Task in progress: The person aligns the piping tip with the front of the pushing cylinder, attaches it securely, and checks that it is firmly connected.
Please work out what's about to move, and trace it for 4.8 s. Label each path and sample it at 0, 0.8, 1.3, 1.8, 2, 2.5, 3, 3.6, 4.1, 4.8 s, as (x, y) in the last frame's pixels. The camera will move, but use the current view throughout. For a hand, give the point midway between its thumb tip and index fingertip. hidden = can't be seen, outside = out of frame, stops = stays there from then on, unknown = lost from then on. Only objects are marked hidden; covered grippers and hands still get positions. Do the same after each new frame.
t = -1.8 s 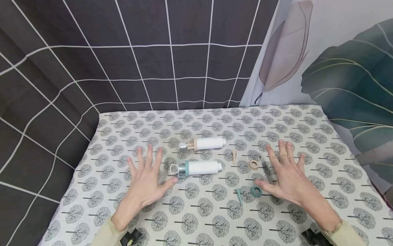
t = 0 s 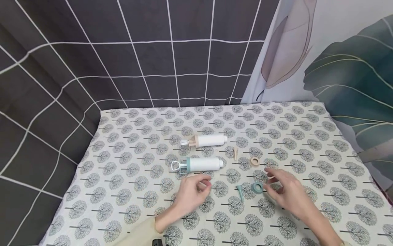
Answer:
left hand: (213, 184) (232, 185) (237, 186) (241, 186) (241, 186) (243, 190) (243, 191) (242, 191) (242, 190) (241, 188)
right hand: (268, 180) (261, 188) stops

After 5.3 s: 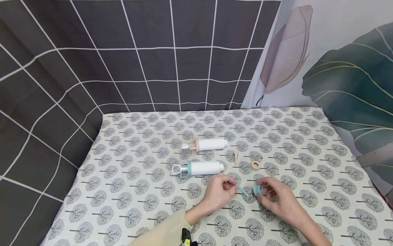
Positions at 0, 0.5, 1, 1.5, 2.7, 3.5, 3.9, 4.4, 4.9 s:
teal piping tip: (243, 191) (240, 185) (238, 182) (235, 180) (231, 178) (233, 178) (241, 180) stops
teal coupler ring: (258, 189) (257, 188) (255, 186) (250, 184) (239, 179) (236, 178) stops
left hand: (240, 188) (237, 183) (235, 181) (232, 181) (229, 179) (230, 180) (232, 182) stops
right hand: (260, 193) (260, 192) (257, 191) (253, 189) (241, 184) (240, 182) stops

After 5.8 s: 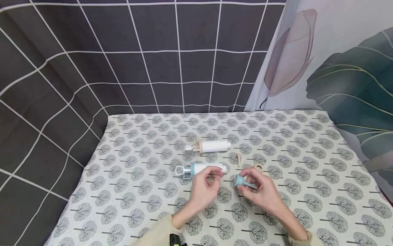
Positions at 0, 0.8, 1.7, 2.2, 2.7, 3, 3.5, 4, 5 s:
white piping cylinder with teal cap: (204, 169) (205, 169) (205, 173) (206, 176) (208, 178) stops
left hand: (223, 176) (209, 170) (206, 174) (205, 177) (208, 180) stops

